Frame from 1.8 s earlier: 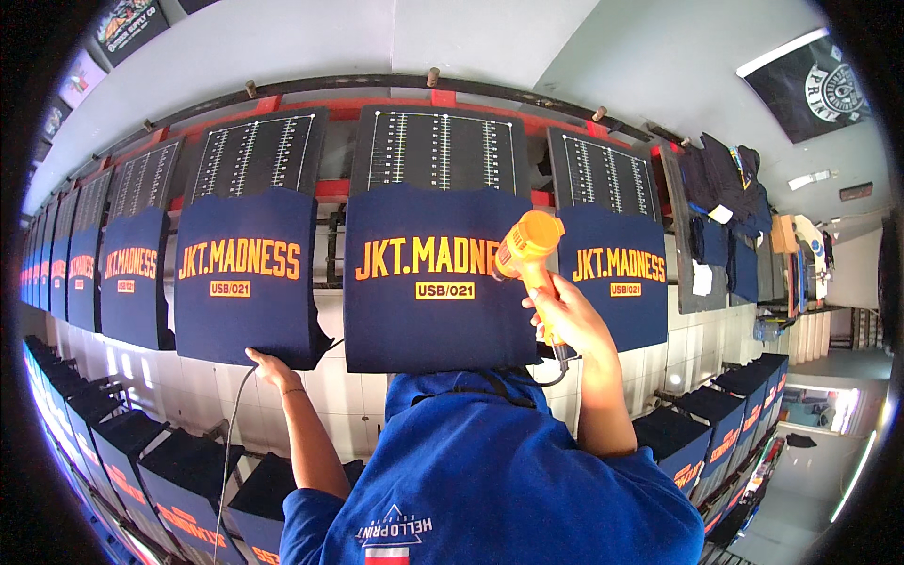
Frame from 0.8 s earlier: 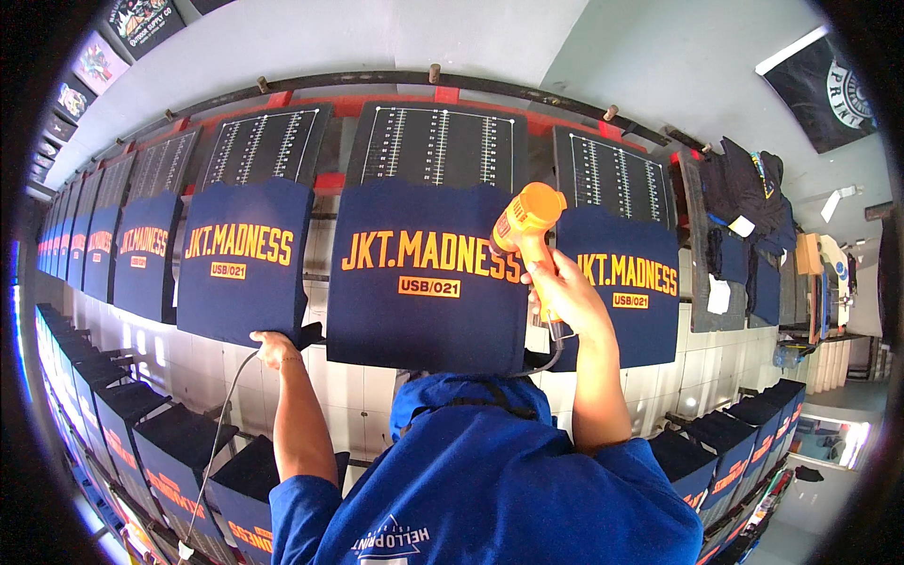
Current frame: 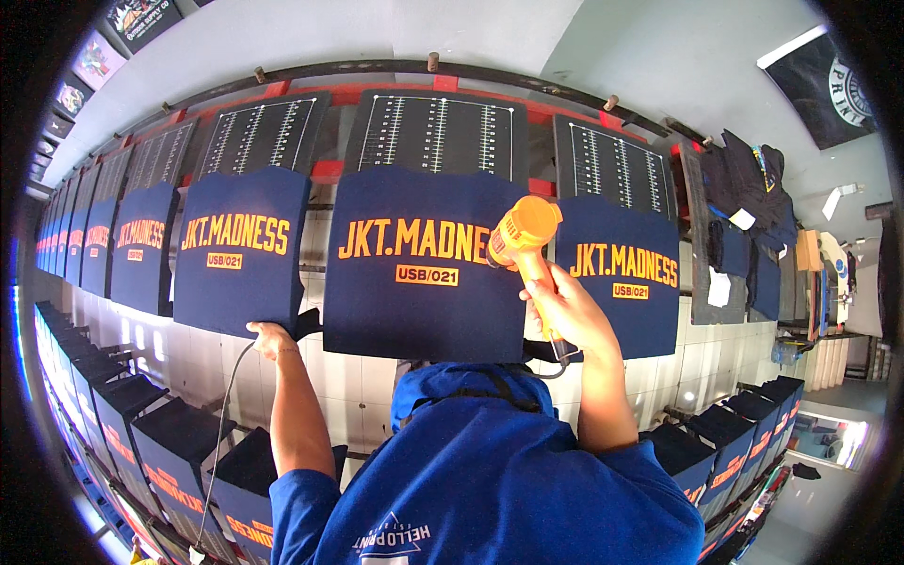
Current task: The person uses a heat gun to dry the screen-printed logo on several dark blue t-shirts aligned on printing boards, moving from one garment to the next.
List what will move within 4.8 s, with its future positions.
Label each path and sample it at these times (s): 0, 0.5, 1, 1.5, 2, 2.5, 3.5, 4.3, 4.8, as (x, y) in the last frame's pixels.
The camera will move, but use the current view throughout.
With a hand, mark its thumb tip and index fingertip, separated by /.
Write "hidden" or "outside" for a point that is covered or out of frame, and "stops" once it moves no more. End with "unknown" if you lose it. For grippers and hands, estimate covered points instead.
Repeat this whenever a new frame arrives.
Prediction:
orange heat gun: (525, 243) (552, 250) (545, 229) (549, 221) (509, 264) (483, 260) (449, 249) (424, 249) (406, 249)
right hand: (531, 284)/(528, 275) (557, 293)/(551, 286) (547, 267)/(543, 260) (550, 259)/(546, 247) (525, 308)/(518, 293) (497, 307)/(491, 287) (469, 292)/(465, 277) (447, 289)/(444, 285) (429, 291)/(426, 282)

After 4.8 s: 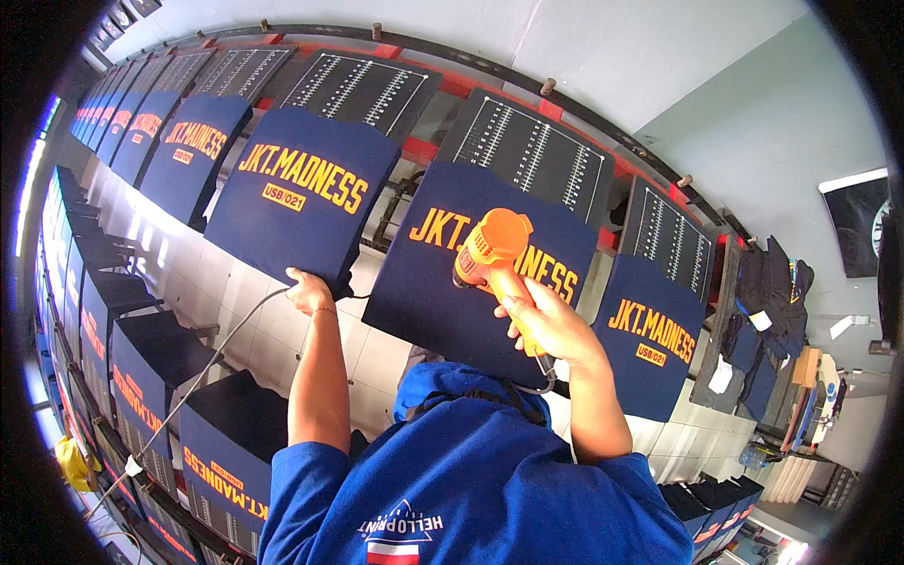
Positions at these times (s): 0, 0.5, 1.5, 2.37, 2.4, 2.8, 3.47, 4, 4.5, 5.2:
orange heat gun: (496, 254) (495, 256) (735, 356) (735, 348) (736, 348) (730, 354) (727, 370) (721, 362) (727, 347) (722, 340)
dark grey power cord: (254, 312) (253, 306) (394, 403) (338, 362) (340, 362) (362, 371) (351, 360) (360, 368) (352, 364) (356, 372)
left hand: (288, 266)/(302, 289) (285, 264)/(299, 290) (420, 377)/(428, 380) (386, 321)/(390, 321) (390, 320)/(392, 322) (401, 321)/(401, 328) stops
right hand: (507, 300)/(500, 290) (502, 304)/(499, 300) (725, 382)/(718, 381) (728, 371)/(717, 378) (728, 371)/(717, 378) (723, 378)/(712, 383) (720, 395)/(708, 398) (715, 390)/(704, 394) (719, 372)/(709, 375) (713, 367)/(705, 370)

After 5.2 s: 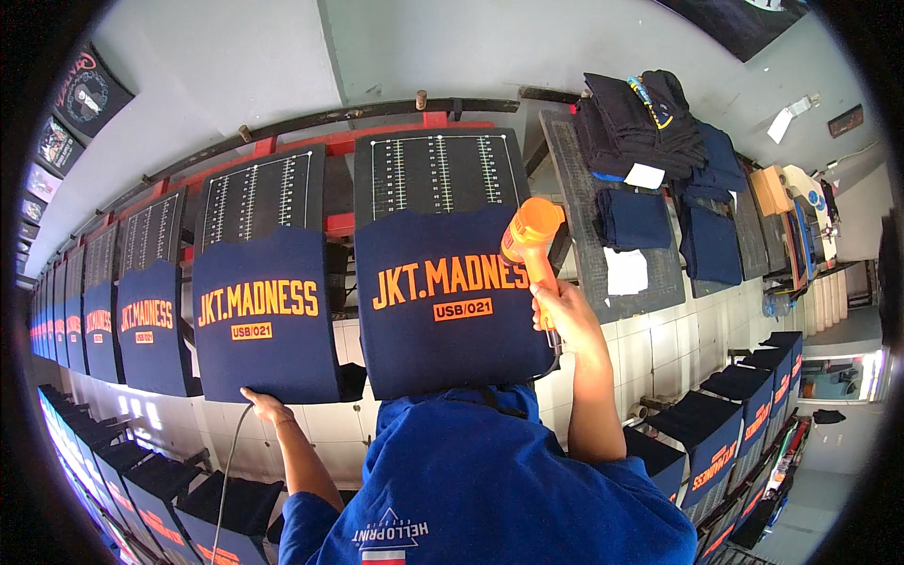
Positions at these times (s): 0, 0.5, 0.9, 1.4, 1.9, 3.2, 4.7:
orange heat gun: (533, 242) (535, 261) (539, 271) (522, 235) (513, 233) (498, 237) (477, 263)
left hand: (241, 386)/(261, 391) (241, 385)/(260, 391) (241, 384)/(262, 393) (241, 384)/(261, 392) (243, 384)/(267, 397) (260, 389)/(279, 405) (261, 385)/(283, 389)
right hand: (536, 285)/(533, 293) (542, 310)/(541, 317) (546, 318)/(544, 326) (529, 280)/(529, 289) (525, 280)/(526, 290) (518, 281)/(518, 290) (494, 312)/(496, 324)

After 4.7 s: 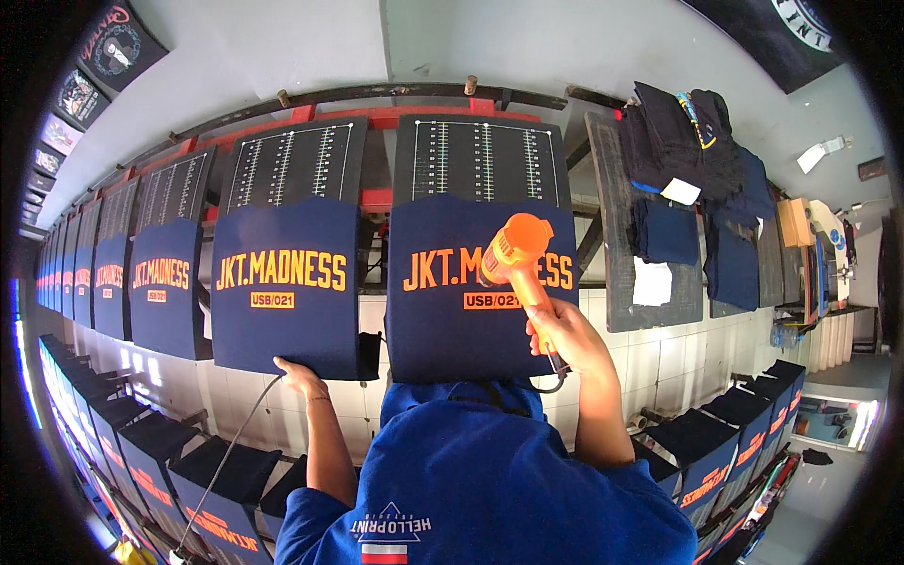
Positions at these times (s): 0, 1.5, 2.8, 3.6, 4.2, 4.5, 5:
orange heat gun: (518, 257) (488, 232) (464, 234) (432, 238) (436, 255) (441, 262) (414, 262)
right hand: (530, 308)/(529, 319) (496, 284)/(497, 293) (471, 287)/(473, 296) (451, 288)/(454, 298) (453, 309)/(461, 316) (458, 318)/(463, 322) (436, 318)/(443, 324)

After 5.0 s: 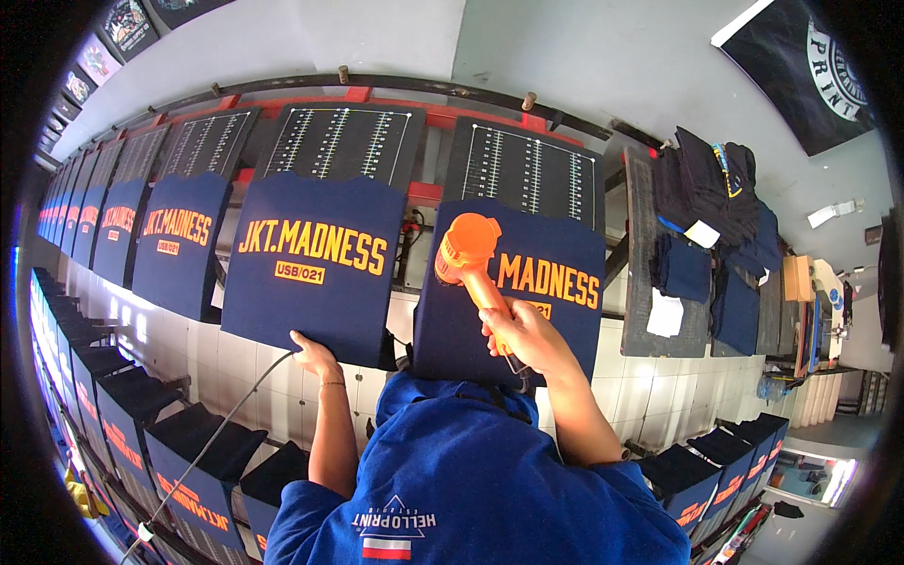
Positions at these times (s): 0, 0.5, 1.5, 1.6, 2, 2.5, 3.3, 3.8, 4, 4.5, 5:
orange heat gun: (469, 257) (481, 235) (534, 287) (536, 287) (536, 292) (555, 292) (578, 299) (591, 298) (593, 301) (590, 311) (543, 300)
dark grey power cord: (261, 380) (261, 379) (261, 378) (260, 378) (260, 377) (259, 375) (261, 377) (260, 375) (260, 376) (253, 380) (274, 356)
right hand: (485, 313)/(485, 322) (492, 288)/(491, 297) (549, 340)/(543, 347) (549, 341)/(543, 348) (547, 345)/(543, 351) (560, 346)/(557, 352) (580, 349)/(574, 355) (588, 348)/(582, 355) (590, 351)/(583, 358) (584, 363)/(578, 365) (544, 359)/(532, 366)

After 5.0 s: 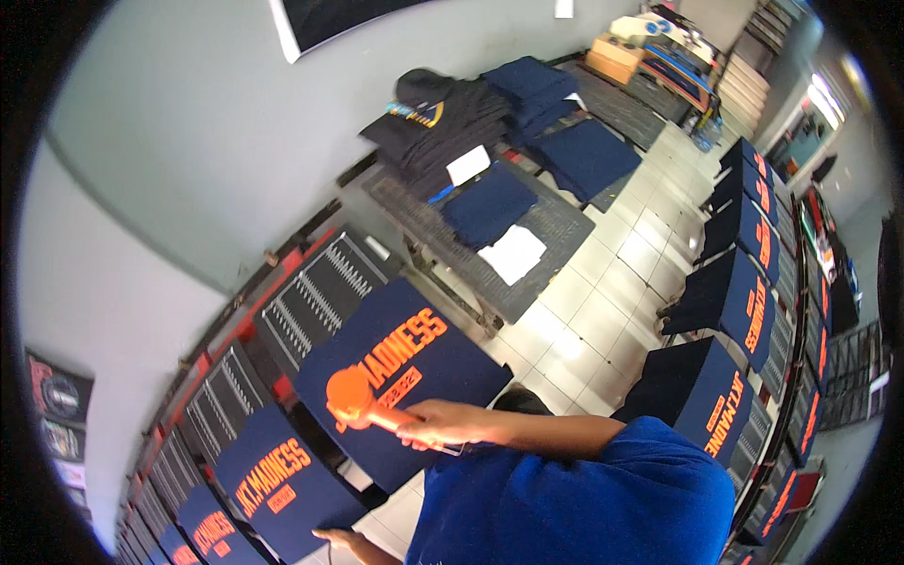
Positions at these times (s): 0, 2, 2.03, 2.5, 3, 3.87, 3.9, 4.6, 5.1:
orange heat gun: (357, 401) (828, 258) (831, 260) (848, 241) (868, 191) (801, 114) (800, 113) (779, 80) (780, 78)
dark grey power cord: (331, 554) (748, 149) (749, 147) (728, 126) (735, 119) (728, 117) (728, 118) (725, 117) (735, 120)
white extension socket with cable: hidden hidden hidden hidden (857, 203) (781, 112) (780, 110) (764, 83) (767, 80)
right hand: (400, 435)/(409, 440) (826, 259)/(821, 264) (829, 258)/(824, 266) (850, 242)/(845, 245) (865, 188)/(868, 199) (792, 113)/(795, 116) (790, 111)/(793, 114) (773, 81)/(775, 82) (775, 79)/(774, 80)

